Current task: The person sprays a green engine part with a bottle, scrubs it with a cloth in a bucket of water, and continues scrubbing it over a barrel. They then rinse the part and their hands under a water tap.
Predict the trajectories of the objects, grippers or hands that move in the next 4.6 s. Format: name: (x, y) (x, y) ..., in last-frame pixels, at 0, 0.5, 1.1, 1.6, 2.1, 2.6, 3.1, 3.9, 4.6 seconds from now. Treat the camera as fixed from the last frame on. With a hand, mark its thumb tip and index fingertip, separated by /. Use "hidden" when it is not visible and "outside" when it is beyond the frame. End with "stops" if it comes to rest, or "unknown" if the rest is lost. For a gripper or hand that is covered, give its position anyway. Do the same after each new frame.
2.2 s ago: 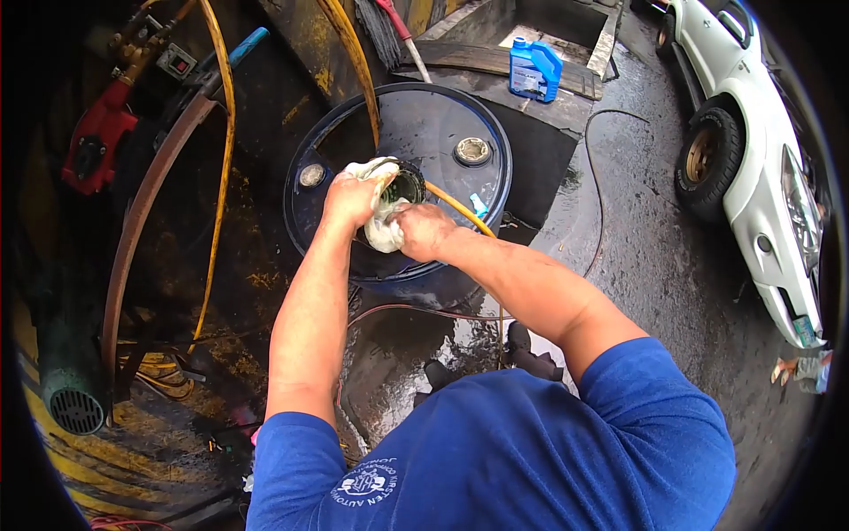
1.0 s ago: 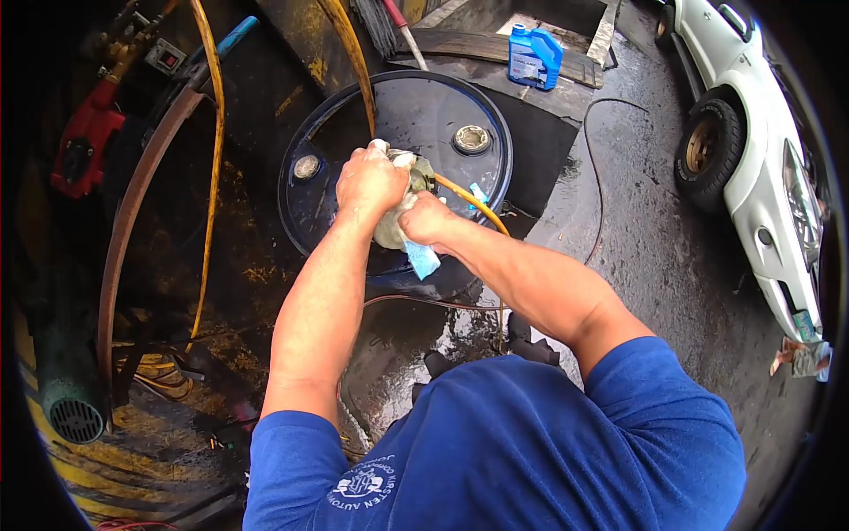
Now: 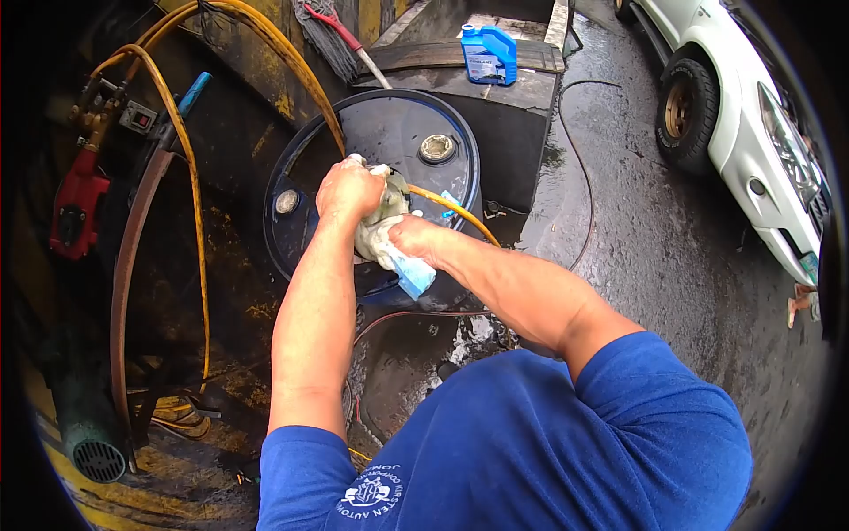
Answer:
round grooved metal pulley: (382, 211) (380, 205) (377, 207) (381, 202) (381, 205) (379, 206) (352, 206) (351, 225) (375, 201)
soapy blue and white cloth: (407, 265) (405, 257) (390, 235) (404, 258) (408, 245) (407, 246) (395, 248) (398, 277) (390, 251)
left hand: (381, 170)/(358, 168) (372, 166)/(348, 163) (372, 171)/(355, 165) (378, 167)/(361, 162) (380, 171)/(362, 163) (376, 169)/(357, 161) (346, 218)/(318, 210) (342, 209)/(330, 184) (358, 197)/(349, 176)
right hand: (384, 242)/(377, 246) (380, 229)/(374, 237) (401, 230)/(402, 224) (379, 238)/(381, 236) (396, 232)/(398, 228) (400, 232)/(402, 231) (387, 238)/(384, 227) (377, 266)/(373, 261) (391, 242)/(393, 239)

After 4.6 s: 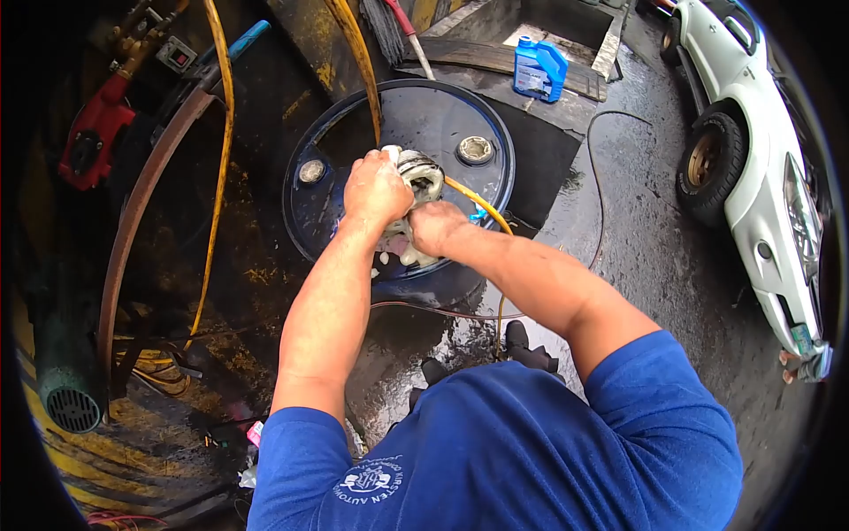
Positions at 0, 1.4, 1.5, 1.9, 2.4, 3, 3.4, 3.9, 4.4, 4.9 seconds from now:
round grooved metal pulley: (411, 190) (371, 212) (371, 209) (380, 203) (382, 203) (372, 198) (373, 207) (378, 198) (386, 193) (384, 203)
soapy blue and white cloth: (414, 242) (376, 281) (380, 243) (414, 260) (413, 262) (414, 257) (403, 275) (402, 217) (404, 228) (418, 264)
left hand: (396, 182)/(390, 159) (347, 200)/(337, 184) (348, 200)/(339, 182) (365, 187)/(354, 169) (368, 187)/(355, 167) (357, 217)/(336, 205) (353, 200)/(341, 181) (368, 209)/(347, 180) (365, 192)/(347, 175) (376, 190)/(367, 171)
right hand: (417, 234)/(418, 231) (369, 258)/(362, 254) (388, 251)/(385, 247) (393, 243)/(392, 238) (390, 241)/(387, 237) (390, 238)/(386, 230) (379, 254)/(372, 245) (402, 235)/(400, 216) (408, 230)/(405, 220) (388, 248)/(389, 239)

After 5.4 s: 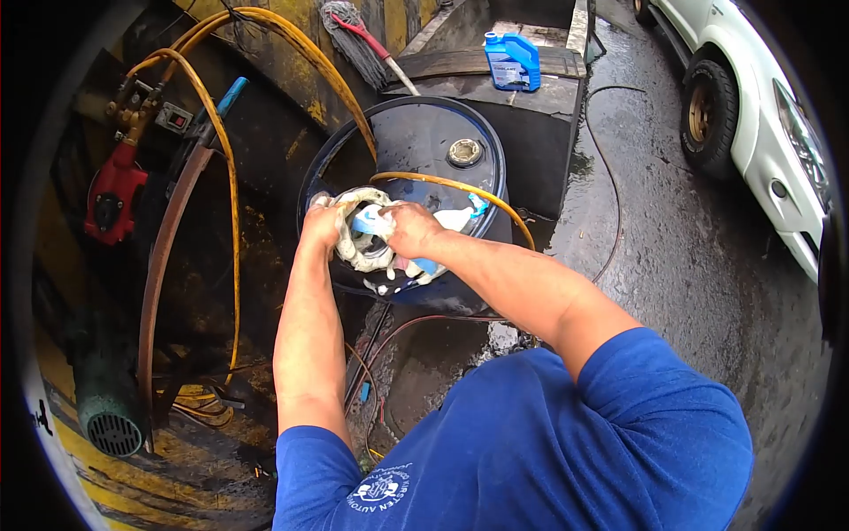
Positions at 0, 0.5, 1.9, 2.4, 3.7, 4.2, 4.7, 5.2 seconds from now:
round grooved metal pulley: (363, 228) (364, 231) (370, 231) (370, 246) (354, 246) (353, 228) (335, 257) (339, 243)
soapy blue and white cloth: (381, 227) (392, 256) (382, 266) (390, 281) (370, 271) (377, 273) (372, 294) (358, 261)
left hand: (354, 197)/(348, 197) (355, 208)/(346, 205) (365, 222)/(352, 218) (365, 226)/(365, 216) (344, 236)/(339, 221) (339, 240)/(323, 219) (332, 263)/(307, 246) (332, 252)/(311, 231)
right hand: (391, 236)/(384, 227) (372, 240)/(368, 246) (358, 230)/(353, 233) (365, 271)/(363, 269) (361, 269)/(361, 270) (368, 256)/(367, 250) (341, 278)/(333, 274) (352, 268)/(350, 261)

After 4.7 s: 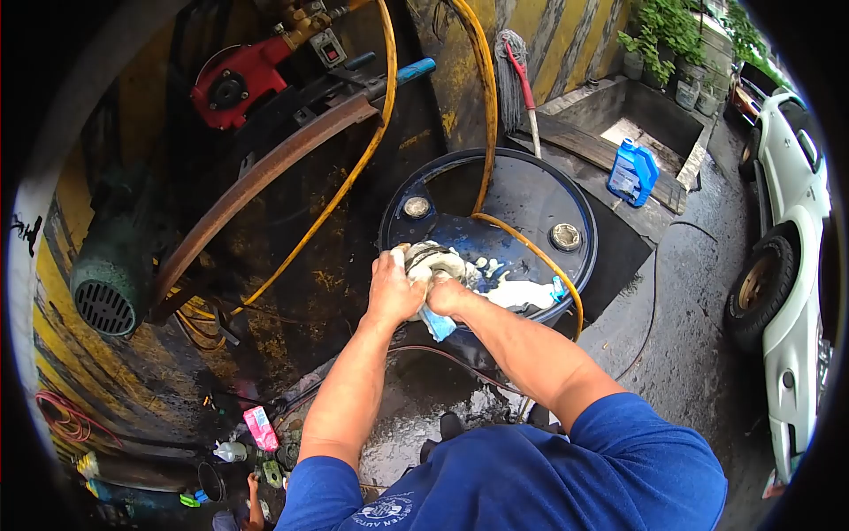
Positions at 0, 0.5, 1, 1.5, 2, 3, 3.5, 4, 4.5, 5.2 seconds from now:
round grooved metal pulley: (427, 272) (435, 261) (440, 255) (447, 259) (416, 278) (428, 278) (425, 292) (453, 377) (387, 431) (297, 495)
soapy blue and white cloth: (436, 319) (439, 285) (462, 298) (451, 300) (435, 303) (439, 264) (492, 298) (492, 342) (484, 371) (381, 361)
left hand: (422, 276)/(406, 248) (425, 266)/(415, 235) (434, 267)/(411, 243) (450, 247)/(431, 228) (415, 276)/(391, 258) (408, 273)/(402, 249) (402, 274)/(396, 262) (426, 354)/(430, 336) (366, 434)/(363, 421) (287, 499)/(286, 491)
right hand: (417, 291)/(409, 282) (431, 287)/(429, 279) (437, 279)/(430, 274) (433, 283)/(430, 286) (427, 282)/(416, 283) (434, 272)/(422, 255) (474, 300)/(466, 285) (482, 359)/(467, 351) (494, 357)/(481, 342) (335, 386)/(331, 369)

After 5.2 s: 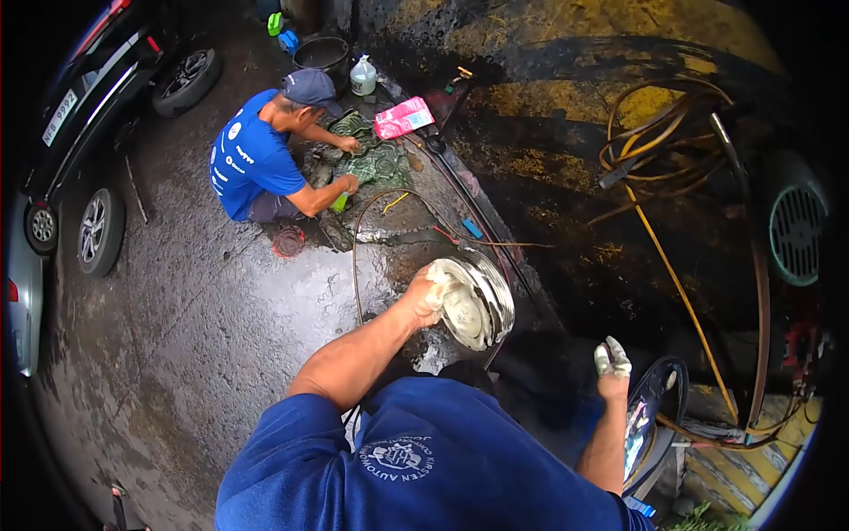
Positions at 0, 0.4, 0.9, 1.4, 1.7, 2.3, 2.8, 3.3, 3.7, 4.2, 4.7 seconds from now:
round grooved metal pulley: (471, 300) (399, 231) (389, 173) (407, 162) (425, 153) (434, 123) (435, 125) (424, 139) (426, 131) (436, 123) (446, 122)
left hand: (461, 283)/(464, 271) (385, 220)/(384, 215) (380, 169)/(374, 165) (396, 160)/(389, 158) (415, 150)/(405, 152) (425, 124)/(415, 128) (431, 125)/(420, 125) (422, 142)/(411, 140) (424, 135)/(414, 132) (439, 122)/(431, 117) (447, 111)/(443, 113)
right hand: (600, 352)/(608, 340) (520, 207)/(521, 200) (464, 95)/(472, 98) (452, 71)/(461, 77) (457, 75)/(459, 68) (465, 76)/(456, 65) (462, 73)/(455, 65) (436, 104)/(434, 104) (429, 118)/(429, 128) (434, 118)/(436, 123) (445, 120)/(443, 119)

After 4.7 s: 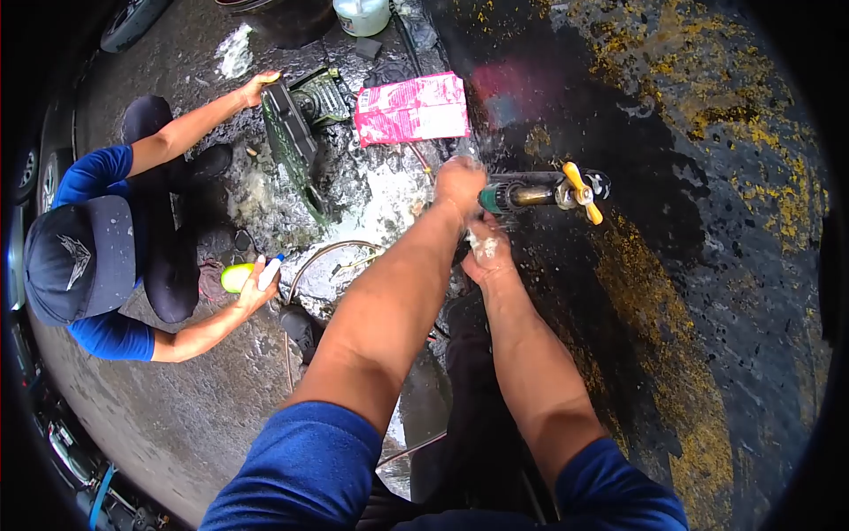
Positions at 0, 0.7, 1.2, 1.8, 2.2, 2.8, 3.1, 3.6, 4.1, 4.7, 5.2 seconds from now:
round grooved metal pulley: (471, 212) (439, 201) (432, 203) (464, 215) (418, 197) (431, 206) (438, 209) (444, 210) (421, 198) (438, 193) (424, 194)
left hand: (487, 181)/(477, 173) (401, 194)/(417, 192) (447, 209)/(434, 206) (459, 175)/(446, 198) (437, 196)/(420, 193) (445, 227)/(446, 217) (490, 173)/(489, 172) (419, 187)/(405, 193) (406, 187)/(381, 171) (419, 196)/(406, 175) (402, 194)/(399, 185)
right hand: (469, 212)/(468, 199) (480, 179)/(458, 172) (469, 215)/(444, 211) (485, 225)/(468, 214) (459, 201)/(449, 204) (450, 212)/(454, 213) (464, 212)/(470, 208) (466, 223)/(473, 203) (437, 201)/(435, 197) (462, 198)/(470, 175) (446, 191)/(462, 169)

